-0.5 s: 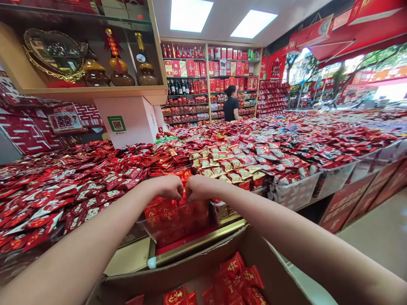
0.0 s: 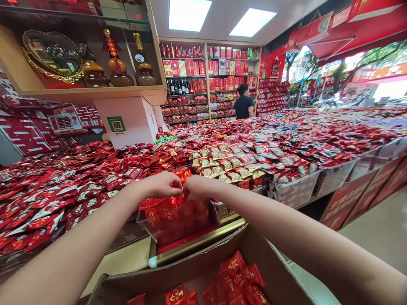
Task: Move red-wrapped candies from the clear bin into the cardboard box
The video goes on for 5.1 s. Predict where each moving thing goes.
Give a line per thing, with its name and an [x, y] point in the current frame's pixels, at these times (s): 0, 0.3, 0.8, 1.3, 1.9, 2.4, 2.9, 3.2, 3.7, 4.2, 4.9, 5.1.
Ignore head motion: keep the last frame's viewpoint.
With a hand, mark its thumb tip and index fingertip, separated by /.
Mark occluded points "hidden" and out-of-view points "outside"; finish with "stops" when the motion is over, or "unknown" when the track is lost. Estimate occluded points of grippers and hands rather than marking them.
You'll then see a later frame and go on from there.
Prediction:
left hand: [180, 196]/[177, 196] [163, 204]/[162, 206] [169, 203]/[167, 205] [171, 204]/[167, 204] [168, 204]/[169, 204] [163, 210]/[168, 205] [192, 304]/outside [190, 303]/outside outside unknown

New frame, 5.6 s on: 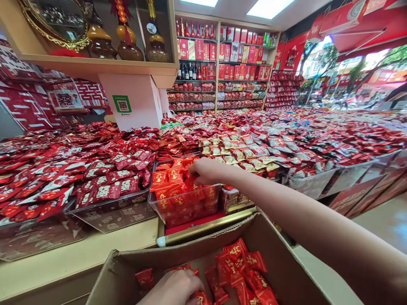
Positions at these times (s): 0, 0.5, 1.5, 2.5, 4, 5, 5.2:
red-wrapped candy: hidden [197, 171] [211, 156] [195, 171] [198, 168] hidden hidden
left hand: [195, 302]/[208, 295] [177, 188]/[182, 181] [211, 182]/[198, 194] [196, 183]/[195, 183] unknown
right hand: [200, 182]/[194, 181] [202, 183]/[199, 179] [217, 159]/[218, 156] [203, 178]/[198, 175] [209, 173]/[203, 174] [197, 188]/[195, 184] [191, 180]/[189, 179]

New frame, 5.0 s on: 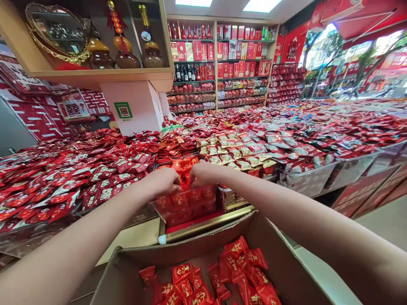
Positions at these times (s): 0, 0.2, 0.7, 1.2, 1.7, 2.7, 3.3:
left hand: [179, 188]/[177, 191] [172, 175]/[172, 176] [167, 169]/[168, 171] [159, 181]/[164, 174] [162, 182]/[169, 180] [177, 170]/[178, 161] [171, 181]/[167, 193]
right hand: [193, 188]/[191, 184] [187, 181]/[185, 179] [173, 176]/[172, 166] [176, 170]/[176, 164] [169, 177]/[172, 173] [188, 165]/[190, 162] [182, 181]/[185, 179]

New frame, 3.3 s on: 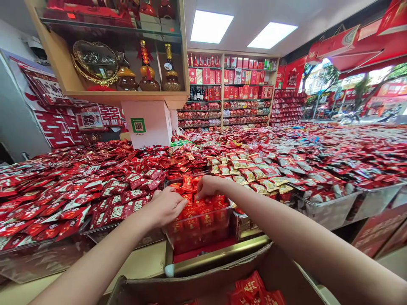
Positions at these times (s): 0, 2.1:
left hand: [187, 201]/[181, 213] outside/[220, 289]
right hand: [197, 201]/[199, 199] outside

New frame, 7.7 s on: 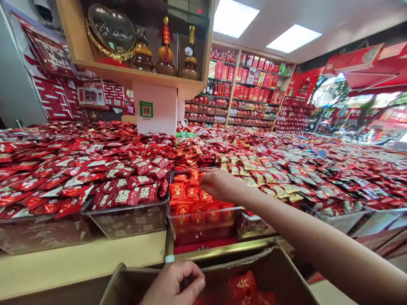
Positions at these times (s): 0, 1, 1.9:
red candy packet with gold characters: hidden outside [206, 257]
left hand: [204, 277]/[204, 287] outside unknown
right hand: [205, 186]/[204, 188] outside [215, 281]/[224, 273]

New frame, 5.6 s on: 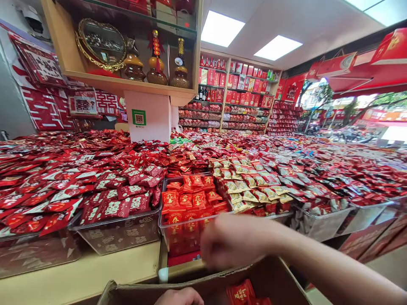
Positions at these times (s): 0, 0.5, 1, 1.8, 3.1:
red candy packet with gold lettering: hidden hidden outside [204, 278] [178, 178]

